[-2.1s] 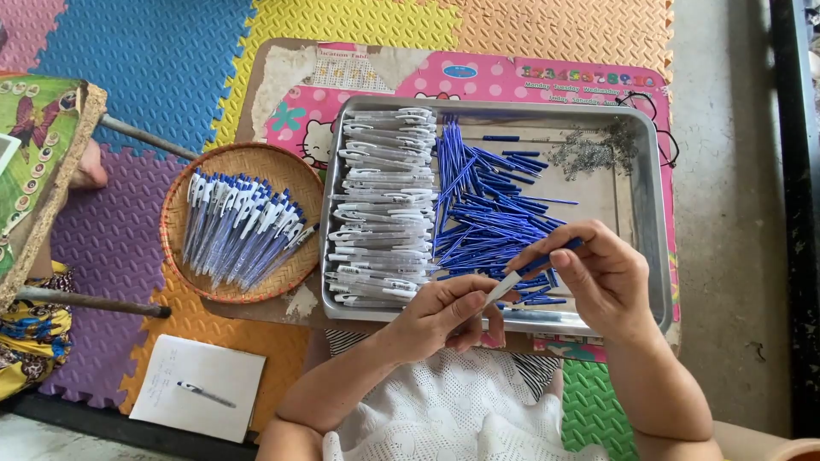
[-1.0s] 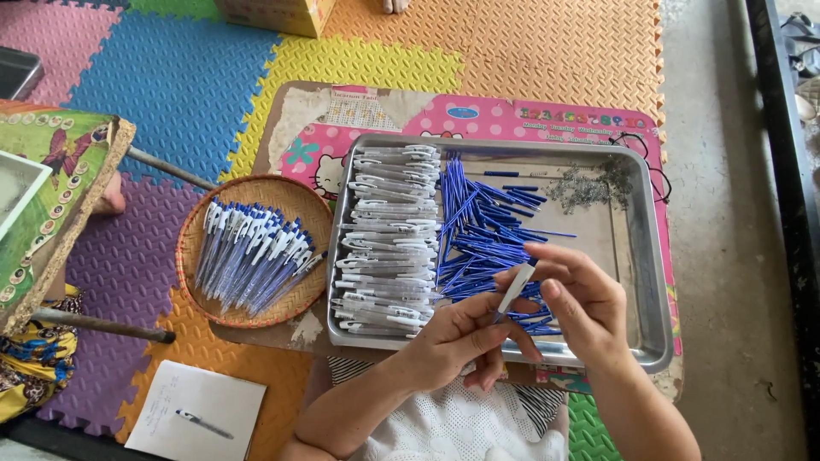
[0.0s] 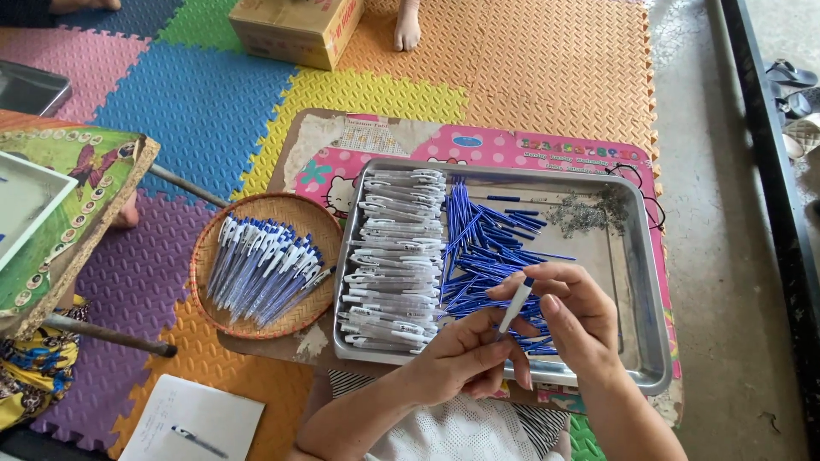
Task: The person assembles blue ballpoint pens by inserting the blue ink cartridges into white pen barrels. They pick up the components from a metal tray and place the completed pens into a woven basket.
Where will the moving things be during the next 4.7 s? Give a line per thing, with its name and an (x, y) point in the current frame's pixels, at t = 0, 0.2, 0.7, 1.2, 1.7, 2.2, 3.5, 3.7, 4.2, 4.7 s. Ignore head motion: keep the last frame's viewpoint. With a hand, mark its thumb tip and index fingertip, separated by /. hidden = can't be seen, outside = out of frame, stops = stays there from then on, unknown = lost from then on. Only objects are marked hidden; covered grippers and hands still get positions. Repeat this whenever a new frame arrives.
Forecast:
white and clear pen barrel: (511, 312) (497, 308) (490, 350) (498, 373) (474, 363) (228, 251) hidden hidden hidden hidden
thin blue ink cartridge: hidden hidden hidden hidden hidden hidden hidden (577, 337) (625, 336) (626, 346)
left hand: (505, 345)/(533, 333) (500, 344)/(524, 312) (483, 364)/(505, 330) (482, 393)/(506, 363) (457, 377)/(476, 354) (239, 260)/(228, 244) (497, 281)/(495, 279) (521, 296)/(519, 294) (547, 309)/(546, 308) (572, 229)/(561, 216)
right hand: (548, 301)/(529, 278) (524, 326)/(512, 269) (506, 361)/(479, 333) (521, 364)/(499, 355) (483, 371)/(489, 329) (603, 320)/(610, 296) (574, 332)/(567, 322) (567, 332)/(572, 315) (664, 346)/(646, 342) (666, 352)/(650, 345)

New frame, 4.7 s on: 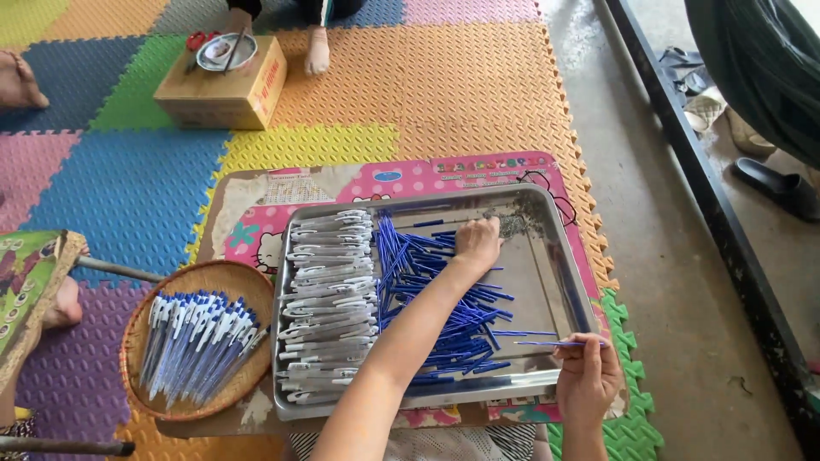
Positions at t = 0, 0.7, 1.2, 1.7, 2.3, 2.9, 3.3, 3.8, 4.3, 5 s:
white and clear pen barrel: hidden hidden hidden hidden hidden hidden (357, 382) (349, 386) (373, 404) (364, 402)
thin blue ink cartridge: (561, 343) (568, 332) (511, 316) (498, 328) (498, 352) (488, 359) (473, 361) (445, 367) (397, 386) hidden
left hand: (505, 240)/(492, 230) (514, 248)/(512, 239) (439, 322)/(433, 298) (452, 334)/(454, 321) (361, 361)/(359, 346) (349, 381)/(345, 371) (357, 382)/(352, 371) (357, 389)/(353, 383) (381, 412)/(380, 397) (366, 394)/(365, 371)
right hand: (596, 342)/(581, 337) (601, 329)/(582, 326) (561, 326)/(546, 314) (536, 332)/(521, 325) (519, 345)/(509, 339) (516, 351)/(504, 345) (503, 351)/(491, 346) (476, 359)/(465, 357) (402, 382)/(394, 369) (441, 339)/(428, 322)

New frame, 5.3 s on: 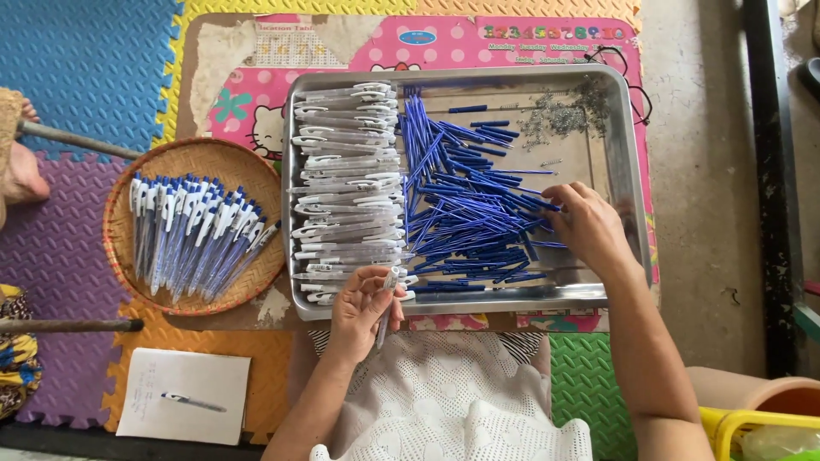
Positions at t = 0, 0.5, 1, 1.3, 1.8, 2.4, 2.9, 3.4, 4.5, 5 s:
white and clear pen barrel: (386, 309) (419, 272) (449, 272) (456, 281) (458, 291) (481, 282) (488, 293) (486, 279) (471, 285) (206, 224)
dark blue pen plunger: hidden (531, 229) (495, 264) (516, 246) (512, 267) (515, 237) (515, 253) (508, 253) (501, 261) hidden
left hand: (389, 292)/(389, 271) (426, 280)/(426, 258) (466, 284)/(458, 255) (466, 294)/(468, 263) (469, 299)/(469, 278) (474, 317)/(488, 290) (481, 335)/(497, 308) (470, 316)/(480, 277) (456, 310)/(465, 276) (224, 240)/(204, 219)
right hand: (551, 214)/(546, 195) (522, 243)/(525, 230) (496, 271)/(490, 255) (522, 250)/(513, 234) (522, 267)/(501, 265) (530, 233)/(502, 223) (527, 250)/(501, 244) (469, 301)/(467, 242) (461, 292)/(454, 269) (569, 242)/(588, 203)

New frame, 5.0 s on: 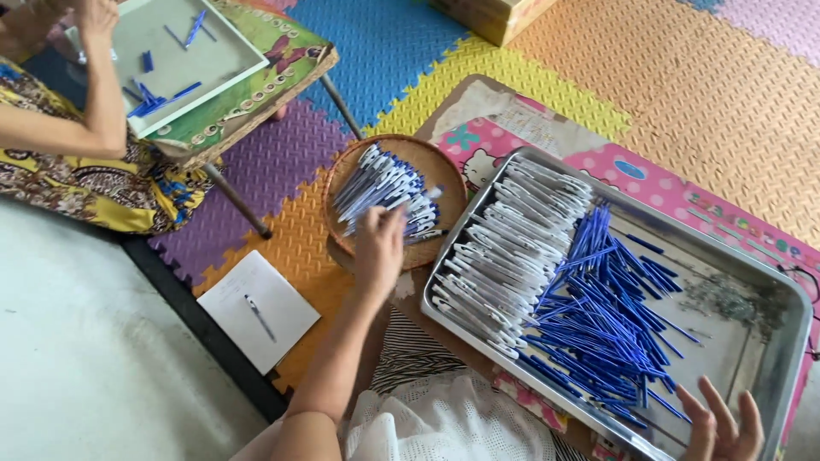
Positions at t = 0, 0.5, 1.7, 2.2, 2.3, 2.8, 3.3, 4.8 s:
white and clear pen barrel: (404, 205) (386, 204) hidden hidden hidden hidden hidden hidden
thin blue ink cartridge: hidden hidden hidden hidden hidden (739, 399) (730, 442) (635, 369)
left hand: (404, 223)/(407, 202) (387, 210)/(387, 191) (540, 420)/(567, 400) (600, 360)/(631, 357) (658, 406)/(704, 411) (682, 360)/(684, 360) (665, 320)/(679, 328) (600, 356)/(614, 352)
right hand: (698, 414)/(738, 392) (701, 423)/(729, 404) outside/(615, 433) (671, 339)/(672, 327) (671, 331)/(670, 324) (718, 416)/(744, 395) (704, 453)/(725, 441) (648, 385)/(640, 374)

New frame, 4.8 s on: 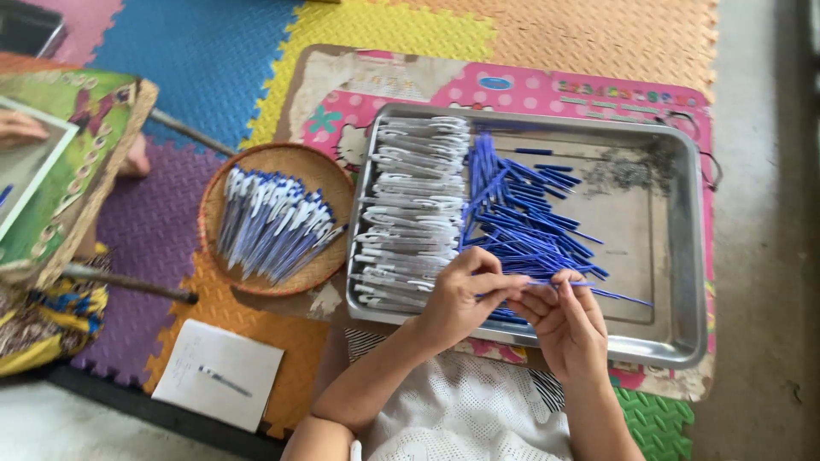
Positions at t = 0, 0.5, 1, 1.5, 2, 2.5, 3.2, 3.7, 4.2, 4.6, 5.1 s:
white and clear pen barrel: hidden hidden hidden (402, 233) (456, 262) (481, 322) (470, 324) (478, 322) (487, 327) (487, 333) (482, 326)
thin blue ink cartridge: (551, 283) (593, 297) (589, 300) (584, 298) (556, 290) hidden hidden hidden hidden hidden hidden
left hand: (516, 286)/(524, 279) (402, 245)/(418, 233) (414, 239)/(423, 231) (374, 227)/(364, 214) (426, 260)/(415, 248) (466, 338)/(483, 319) (466, 341)/(477, 325) (470, 338)/(482, 327) (473, 344)/(489, 331) (472, 344)/(489, 331) (466, 340)/(483, 329)
right hand: (570, 290)/(560, 283) (608, 302)/(599, 292) (600, 307)/(592, 297) (590, 303)/(581, 296) (555, 295)/(548, 289) (517, 312)/(528, 271) (578, 246)/(575, 233) (553, 235)/(548, 213) (541, 236)/(541, 227) (542, 222)/(539, 203) (543, 220)/(541, 211)

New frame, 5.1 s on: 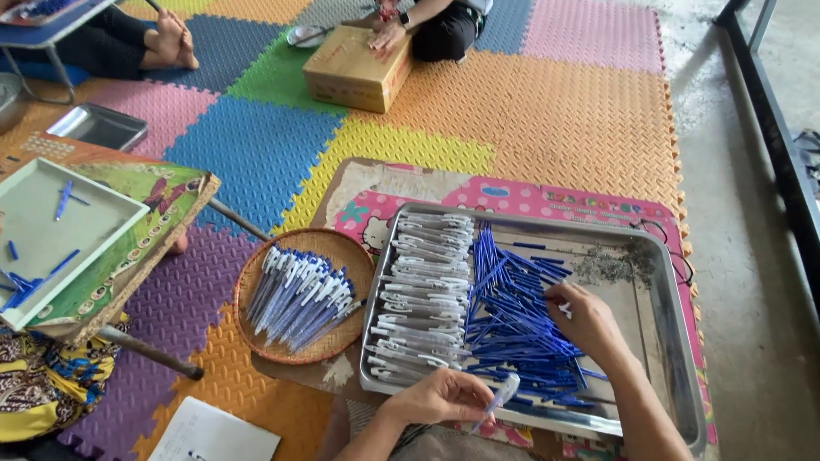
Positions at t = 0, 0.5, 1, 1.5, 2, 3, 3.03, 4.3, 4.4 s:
white and clear pen barrel: (496, 402) (490, 327) (509, 377) (516, 401) (520, 406) (516, 380) (518, 378) (526, 348) (526, 360)
dark blue pen plunger: hidden (534, 338) (578, 335) (573, 340) (553, 349) (543, 315) (542, 313) (548, 296) (547, 297)
left hand: (481, 416)/(497, 404) (493, 351)/(497, 330) (503, 406)/(518, 384) (502, 423)/(524, 405) (501, 432)/(527, 412) (503, 403)/(534, 386) (507, 400)/(534, 383) (520, 377)/(536, 353) (516, 388)/(538, 363)
right hand: (548, 308)/(545, 299) (533, 362)/(526, 346) (613, 330)/(605, 326) (583, 331)/(578, 329) (553, 339)/(545, 342) (543, 298)/(534, 309) (541, 296)/(533, 307) (539, 293)/(536, 299) (539, 293)/(536, 300)

